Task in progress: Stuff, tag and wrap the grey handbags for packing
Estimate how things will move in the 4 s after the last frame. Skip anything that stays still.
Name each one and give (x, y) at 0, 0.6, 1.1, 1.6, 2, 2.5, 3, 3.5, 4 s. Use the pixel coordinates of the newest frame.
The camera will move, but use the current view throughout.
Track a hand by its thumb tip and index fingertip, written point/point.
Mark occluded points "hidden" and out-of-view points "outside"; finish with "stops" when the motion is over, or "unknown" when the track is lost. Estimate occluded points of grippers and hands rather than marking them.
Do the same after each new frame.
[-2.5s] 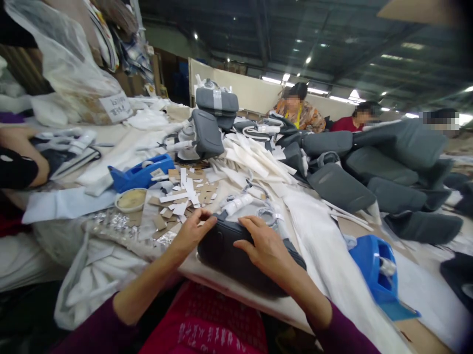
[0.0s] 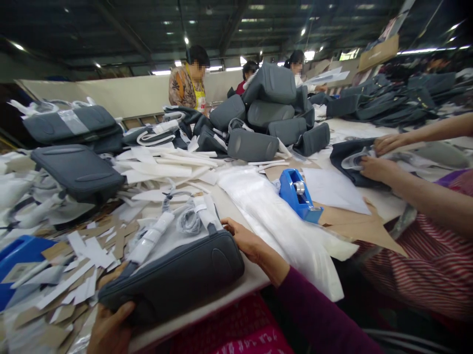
grey handbag with wrapped handles: hidden (174, 280) (177, 283) (186, 277) (190, 275) (193, 273) (188, 275) (192, 276) (194, 271)

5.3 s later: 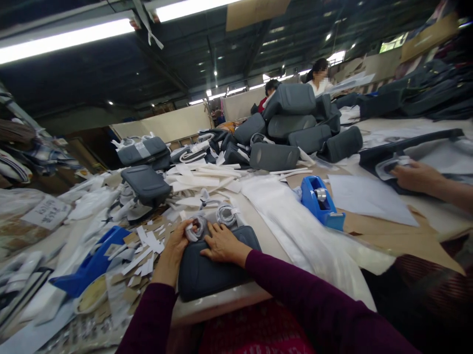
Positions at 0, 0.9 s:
left hand: (195, 220)/(194, 221) (218, 208)/(219, 211)

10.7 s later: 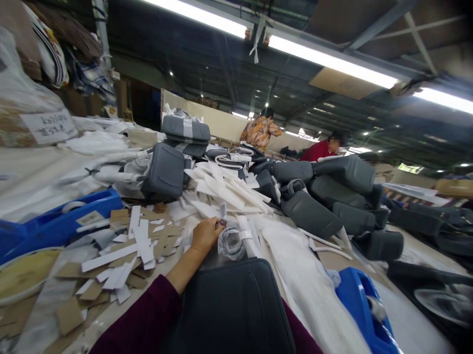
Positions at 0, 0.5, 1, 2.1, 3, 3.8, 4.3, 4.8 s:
grey handbag with wrapped handles: (225, 307) (221, 317) (221, 342) stops
translucent white wrapping strip: hidden hidden outside (226, 260) (218, 295) (220, 327) (220, 340) (219, 316)
left hand: (223, 226)/(220, 226) (216, 223)/(216, 218) (227, 223)/(228, 214) (224, 245)/(229, 243) (228, 244)/(234, 245) (213, 339)/(233, 316) outside/(235, 323) outside/(232, 326)

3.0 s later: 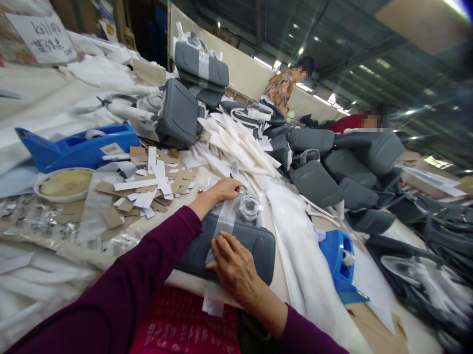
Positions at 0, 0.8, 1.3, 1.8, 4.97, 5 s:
translucent white wrapping strip: (224, 226) (225, 243) (224, 251) (225, 237) (228, 238) (228, 238)
left hand: (235, 193)/(240, 194) (219, 250)/(235, 239) (219, 263)/(237, 244) (217, 261)/(233, 245) unknown
right hand: (211, 261)/(209, 245) (217, 323)/(212, 299) (212, 309)/(206, 308) (219, 271)/(213, 278) (402, 344)/(393, 346) (406, 349)/(396, 351)

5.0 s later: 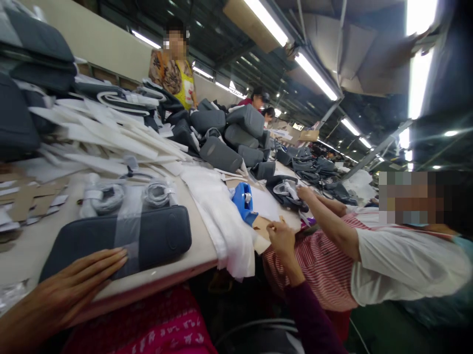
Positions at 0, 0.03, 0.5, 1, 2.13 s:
right hand: (269, 226)/(266, 230) (269, 227)/(266, 231) (125, 251)/(126, 260) (108, 248)/(117, 247) (130, 219)/(125, 208)

